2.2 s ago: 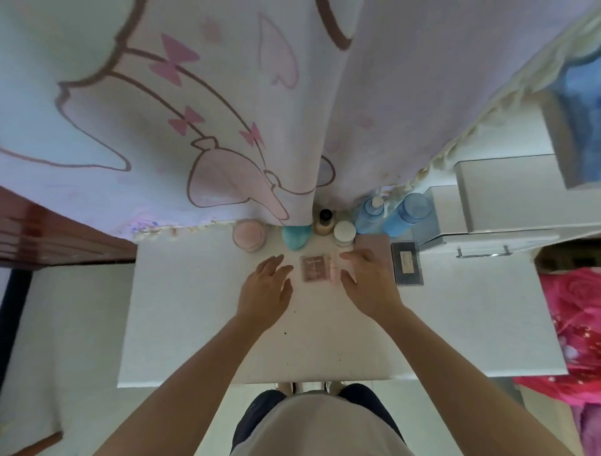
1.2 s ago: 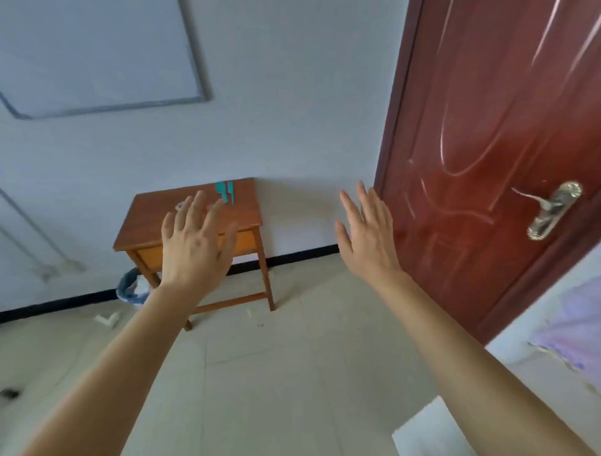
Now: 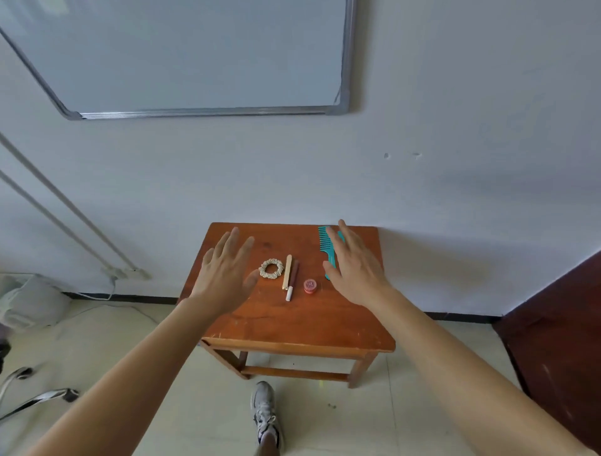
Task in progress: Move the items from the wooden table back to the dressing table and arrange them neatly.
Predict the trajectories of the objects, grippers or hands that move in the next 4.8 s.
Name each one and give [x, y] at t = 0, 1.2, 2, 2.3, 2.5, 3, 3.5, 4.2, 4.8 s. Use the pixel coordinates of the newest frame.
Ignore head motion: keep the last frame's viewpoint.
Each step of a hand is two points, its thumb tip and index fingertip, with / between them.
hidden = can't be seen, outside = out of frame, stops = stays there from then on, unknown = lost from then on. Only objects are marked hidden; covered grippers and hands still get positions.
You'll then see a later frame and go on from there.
beige scrunchie: [271, 269] [267, 264] [318, 184] [418, 275] [502, 439] hidden hidden hidden hidden
brown makeup pencil with white cap: [292, 280] [303, 257] [355, 229] [443, 387] outside hidden hidden hidden hidden
left hand: [260, 267]/[250, 233] [256, 256]/[257, 255] [311, 182]/[312, 179] [411, 268]/[418, 265] [493, 432]/[505, 441] unknown
right hand: [324, 259]/[331, 224] [301, 244]/[309, 233] [363, 220]/[379, 206] [455, 374]/[477, 364] outside unknown

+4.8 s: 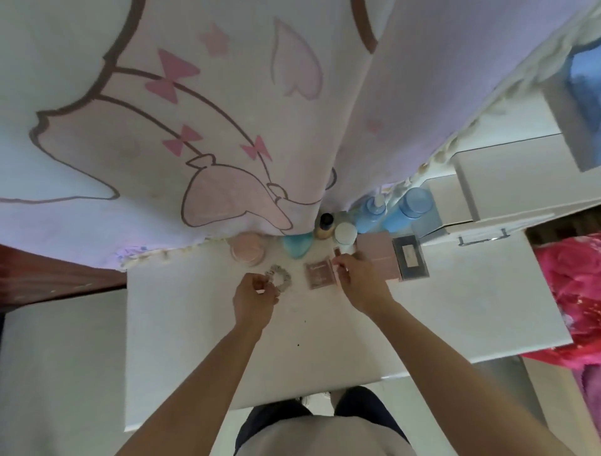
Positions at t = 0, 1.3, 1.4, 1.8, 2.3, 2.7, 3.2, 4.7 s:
right hand: [340, 268]/[335, 263] outside outside unknown

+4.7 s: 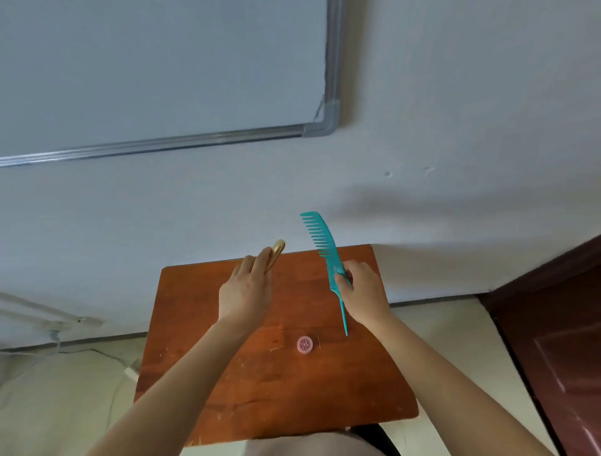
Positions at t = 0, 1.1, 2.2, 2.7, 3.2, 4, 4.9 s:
long gold hair clip: [274, 255] outside hidden hidden hidden outside outside
teal wide-tooth comb: [325, 246] hidden hidden hidden hidden outside outside

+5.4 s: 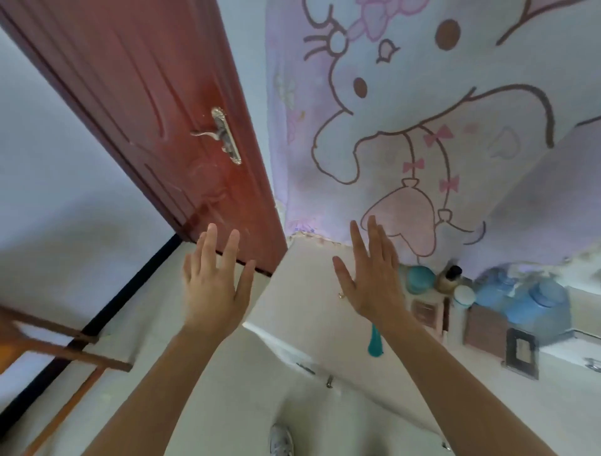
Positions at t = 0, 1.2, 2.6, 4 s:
teal rat-tail comb: hidden outside outside [81, 306]
small round pink jar: hidden hidden outside [82, 287]
left hand: [248, 262]/[233, 236] outside outside [79, 297]/[89, 281]
right hand: [339, 258]/[357, 223] outside outside [129, 349]/[138, 345]

